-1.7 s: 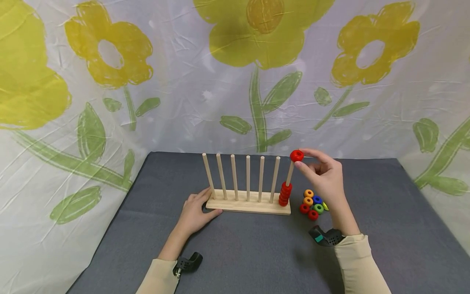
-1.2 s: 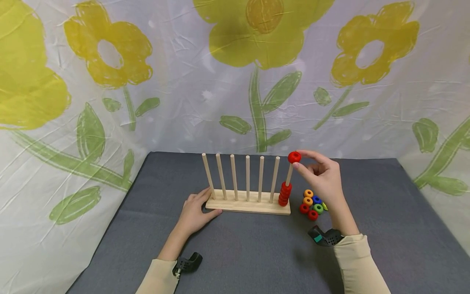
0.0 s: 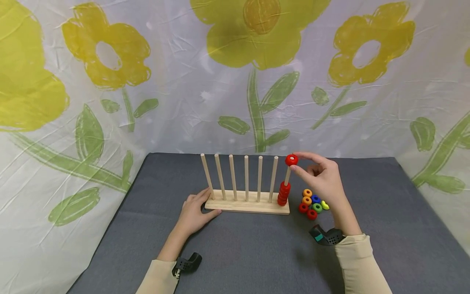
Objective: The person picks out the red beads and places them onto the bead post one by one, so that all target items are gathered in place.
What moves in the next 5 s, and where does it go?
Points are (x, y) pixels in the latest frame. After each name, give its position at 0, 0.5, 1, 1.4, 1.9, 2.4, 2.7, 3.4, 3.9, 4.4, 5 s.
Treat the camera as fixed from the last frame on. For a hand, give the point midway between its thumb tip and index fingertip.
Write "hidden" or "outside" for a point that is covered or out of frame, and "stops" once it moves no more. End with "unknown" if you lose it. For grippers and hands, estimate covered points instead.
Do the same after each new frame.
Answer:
red ring bead: (292, 160) (292, 160) (286, 182) stops
right hand: (286, 163) (286, 163) (287, 161) (287, 162) (299, 168) (315, 181) (318, 192) (307, 213) (303, 215) stops

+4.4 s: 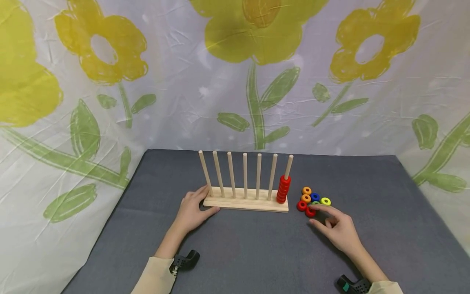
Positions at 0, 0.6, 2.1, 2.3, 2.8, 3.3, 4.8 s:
red ring bead: (310, 212) (311, 212) (311, 220) (311, 219) (312, 215) (312, 216) (308, 201)
right hand: (302, 212) (303, 213) (302, 219) (302, 218) (303, 214) (303, 215) (301, 201)

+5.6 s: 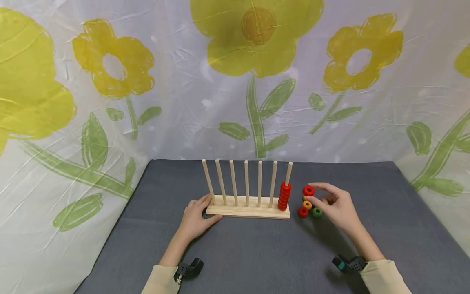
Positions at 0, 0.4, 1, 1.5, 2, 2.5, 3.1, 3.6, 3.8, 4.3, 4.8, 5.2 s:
red ring bead: (308, 191) (310, 182) (308, 174) (305, 166) (301, 158) (297, 155) (291, 158) (289, 158) (289, 159) (290, 161) stops
right hand: (301, 192) (302, 184) (301, 175) (298, 168) (295, 160) (291, 156) (285, 159) (282, 160) (282, 161) (284, 162) stops

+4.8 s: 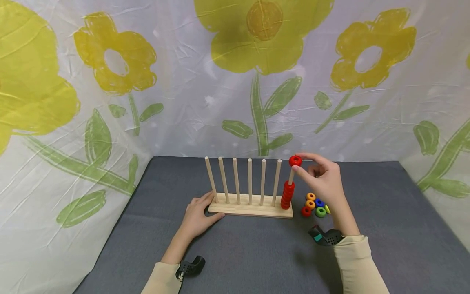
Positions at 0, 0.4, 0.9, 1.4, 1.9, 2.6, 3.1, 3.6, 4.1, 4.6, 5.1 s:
red ring bead: (295, 161) (295, 162) (295, 162) (293, 167) (290, 181) stops
right hand: (289, 162) (288, 164) (288, 164) (288, 164) (288, 164) (295, 172) (306, 193) (305, 204) (298, 210) stops

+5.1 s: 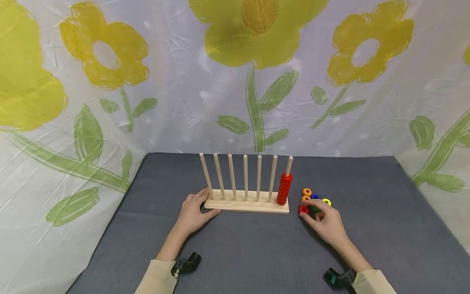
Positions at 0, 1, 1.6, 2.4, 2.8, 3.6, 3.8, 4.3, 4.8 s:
red ring bead: (303, 210) (304, 213) (304, 214) (304, 212) (304, 212) (306, 204) (307, 201) (306, 192) (302, 181)
right hand: (294, 207) (296, 213) (295, 212) (296, 211) (296, 211) (299, 205) (299, 201) (298, 193) (295, 181)

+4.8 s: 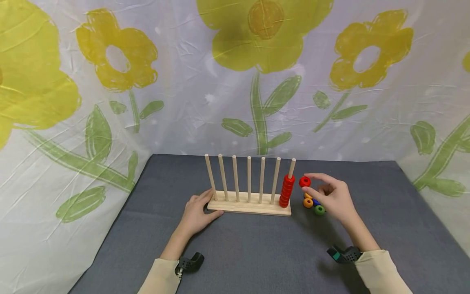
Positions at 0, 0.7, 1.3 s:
red ring bead: (305, 182) (304, 160) (293, 161)
right hand: (297, 183) (297, 161) (286, 163)

